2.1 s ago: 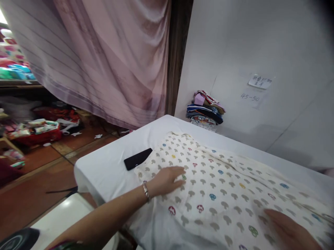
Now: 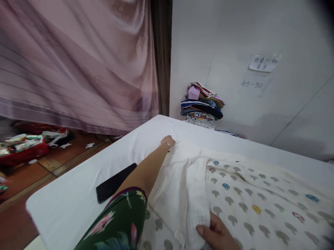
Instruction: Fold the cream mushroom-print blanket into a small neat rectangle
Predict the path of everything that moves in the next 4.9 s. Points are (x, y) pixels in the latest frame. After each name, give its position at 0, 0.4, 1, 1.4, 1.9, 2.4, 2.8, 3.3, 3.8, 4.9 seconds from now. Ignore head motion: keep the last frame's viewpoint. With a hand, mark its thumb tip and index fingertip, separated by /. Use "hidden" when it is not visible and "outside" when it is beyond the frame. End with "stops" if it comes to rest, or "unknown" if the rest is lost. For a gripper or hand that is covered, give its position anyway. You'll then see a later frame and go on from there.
cream mushroom-print blanket: (232, 201) (233, 206) outside outside outside outside outside outside outside outside
left hand: (174, 142)/(172, 142) (176, 144)/(177, 140) (193, 228)/(202, 212) (194, 240)/(204, 238) outside/(206, 244) (183, 214)/(189, 212) (172, 151)/(173, 140) (169, 152)/(169, 138) (157, 150)/(155, 134) unknown

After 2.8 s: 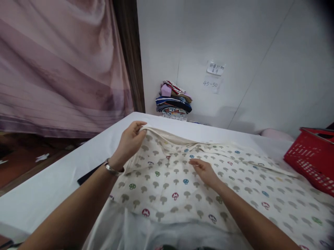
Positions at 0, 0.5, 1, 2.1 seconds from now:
cream mushroom-print blanket: (217, 182) (207, 178) (205, 178) (207, 186)
left hand: (147, 131)/(147, 125) (145, 131)/(144, 123) (136, 131)/(133, 122) unknown
right hand: (193, 167)/(189, 162) (189, 149)/(184, 145) (207, 151)/(205, 145) (218, 153)/(217, 156)

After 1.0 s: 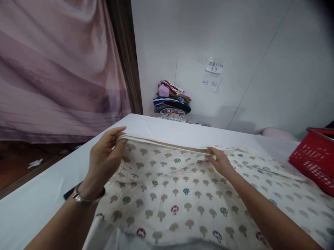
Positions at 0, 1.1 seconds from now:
right hand: (208, 156)/(206, 149) (221, 160)/(220, 162)

